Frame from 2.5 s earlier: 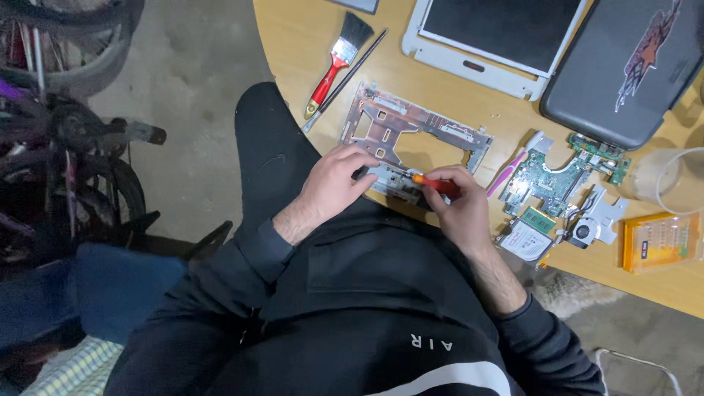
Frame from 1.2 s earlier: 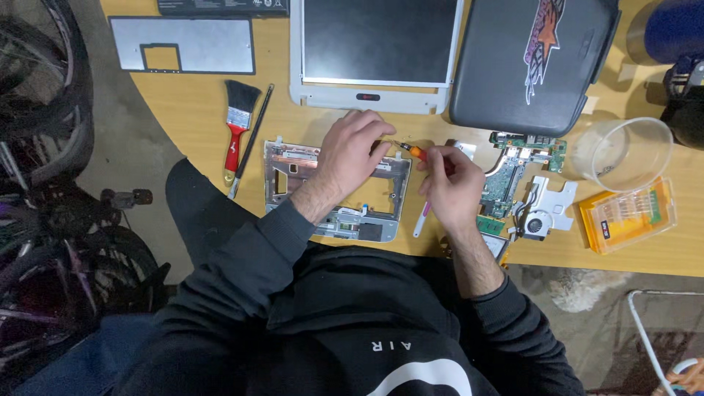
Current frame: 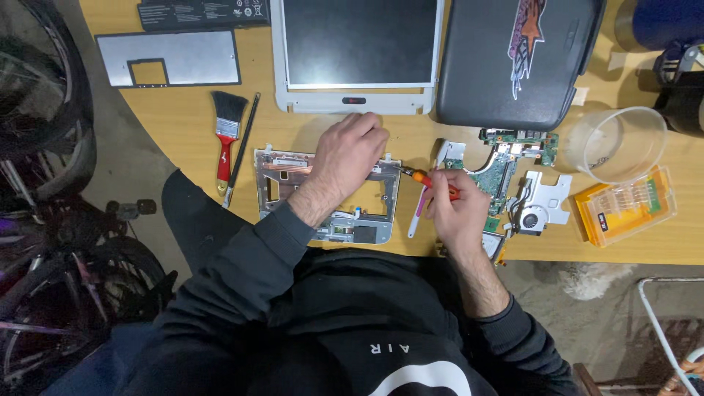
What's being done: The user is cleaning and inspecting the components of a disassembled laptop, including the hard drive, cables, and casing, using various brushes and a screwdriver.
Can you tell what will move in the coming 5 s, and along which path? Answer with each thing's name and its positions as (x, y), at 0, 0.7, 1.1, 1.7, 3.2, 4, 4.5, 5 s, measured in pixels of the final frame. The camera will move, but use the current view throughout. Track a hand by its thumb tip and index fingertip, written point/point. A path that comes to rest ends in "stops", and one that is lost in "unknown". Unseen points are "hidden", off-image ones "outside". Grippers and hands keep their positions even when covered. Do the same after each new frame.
orange-handled screwdriver: (425, 179) (423, 185) (422, 187) (420, 186) (275, 220) hidden hidden hidden
left hand: (384, 137)/(379, 142) (392, 135)/(390, 137) (387, 134)/(384, 137) (391, 135)/(387, 138) (261, 228)/(253, 219) stops
right hand: (441, 174)/(431, 176) (433, 179)/(425, 180) (433, 181)/(423, 182) (432, 182)/(424, 182) (278, 223)/(276, 219) (247, 231)/(254, 233) (237, 238)/(237, 236) (251, 231)/(251, 221)

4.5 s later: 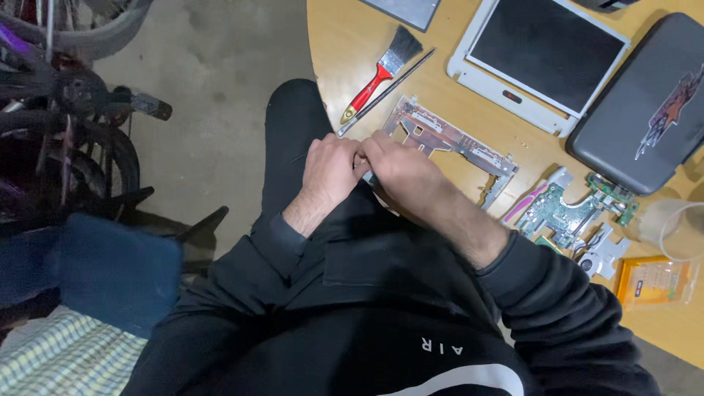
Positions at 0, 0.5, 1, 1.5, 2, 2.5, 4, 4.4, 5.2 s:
orange-handled screwdriver: hidden hidden hidden hidden hidden (389, 160) (513, 171) (527, 159) (523, 171)
left hand: (365, 169)/(359, 163) (365, 167)/(361, 160) (365, 166)/(361, 161) (365, 166)/(362, 161) (365, 166)/(362, 160) (367, 166)/(365, 155) (485, 148)/(490, 143) (499, 143)/(504, 131) (501, 136)/(503, 135)
right hand: (370, 161)/(374, 159) (371, 163)/(376, 154) (371, 159)/(384, 152) (372, 156)/(375, 152) (379, 159)/(388, 158) (393, 157)/(398, 153) (505, 177)/(518, 167) (522, 161)/(531, 154) (517, 169)/(525, 162)

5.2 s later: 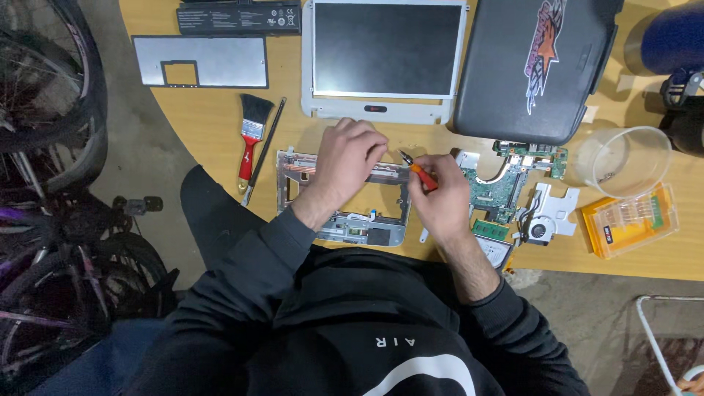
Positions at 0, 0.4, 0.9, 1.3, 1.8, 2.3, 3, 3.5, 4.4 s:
orange-handled screwdriver: (420, 173) (422, 173) (422, 176) (427, 181) (428, 188) (428, 189) (414, 217) (426, 227) (410, 239)
left hand: (385, 149)/(385, 147) (388, 138)/(382, 141) (390, 142)/(390, 142) (393, 141)/(393, 144) (393, 140)/(391, 142) (394, 140)/(393, 142) (272, 188)/(277, 180) (329, 245)/(328, 231) (345, 240)/(345, 220)
right hand: (414, 173)/(418, 164) (418, 172)/(419, 162) (418, 174)/(418, 163) (423, 180)/(424, 171) (423, 186)/(423, 177) (424, 189)/(424, 179) (402, 218)/(410, 208) (413, 222)/(431, 216) (402, 238)/(410, 228)

